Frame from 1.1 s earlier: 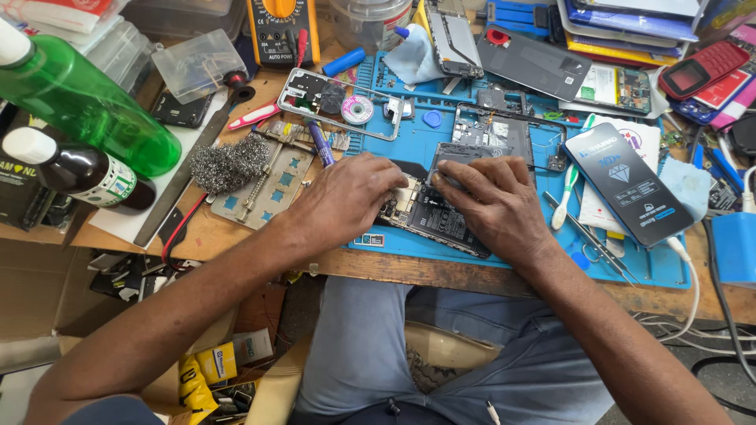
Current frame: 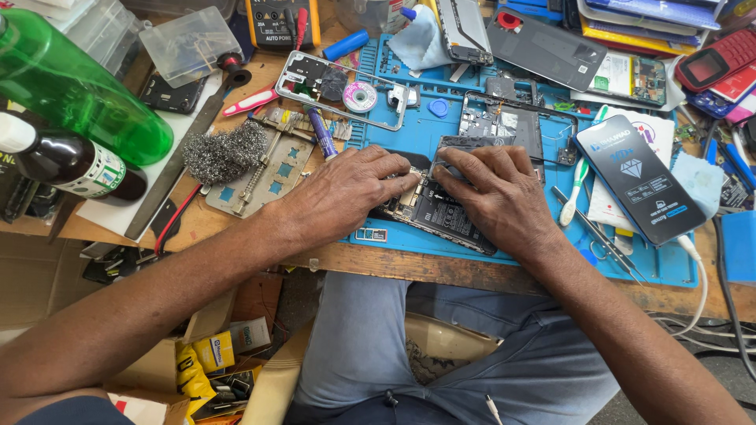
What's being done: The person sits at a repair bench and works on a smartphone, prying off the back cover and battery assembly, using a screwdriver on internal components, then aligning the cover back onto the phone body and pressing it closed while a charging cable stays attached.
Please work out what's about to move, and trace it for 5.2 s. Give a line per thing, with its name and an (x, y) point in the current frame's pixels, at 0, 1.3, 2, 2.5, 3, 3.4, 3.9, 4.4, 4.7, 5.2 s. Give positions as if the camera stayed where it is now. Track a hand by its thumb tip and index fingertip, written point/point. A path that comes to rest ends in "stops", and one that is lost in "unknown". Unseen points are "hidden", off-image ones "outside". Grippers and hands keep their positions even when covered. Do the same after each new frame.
opened black smartphone with loose screen: (444, 210) (447, 212) (444, 193) (554, 239) (523, 378) (474, 321) (490, 388) (485, 376) (482, 362) (538, 419)
white charging cable: (494, 410) (494, 410) (494, 410) (494, 410) (494, 410) (457, 391) (492, 371) (489, 363) (485, 356) outside
left hand: (375, 194)/(416, 174) (392, 229)/(421, 167) (423, 231)/(438, 145) (502, 276)/(515, 231) (505, 400)/(508, 379) (448, 363)/(441, 333) (481, 415)/(475, 379) (477, 406)/(465, 373) (474, 395)/(463, 362) outside/(524, 420)
right hand: (459, 196)/(437, 172) (464, 207)/(435, 174) (473, 210)/(465, 165) (539, 266)/(529, 248) (556, 405)/(572, 369) outside outside outside outside outside

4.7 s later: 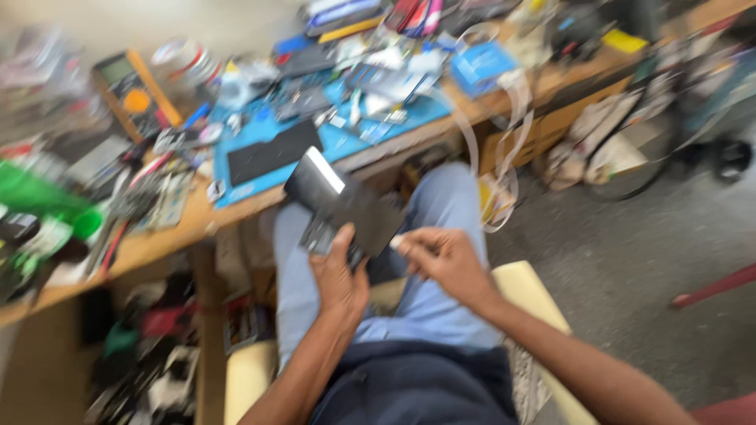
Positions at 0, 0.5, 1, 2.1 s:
opened black smartphone with loose screen: (340, 207) (413, 229) (430, 220) (432, 227)
white charging cable: (399, 243) (446, 304) (459, 295) (460, 296)
left hand: (348, 229)/(335, 219) (411, 248)/(409, 239) (420, 231)/(422, 234) (422, 233)/(424, 235)
right hand: (402, 249)/(396, 250) (430, 258)/(422, 239) (445, 247)/(437, 227) (443, 243)/(438, 234)

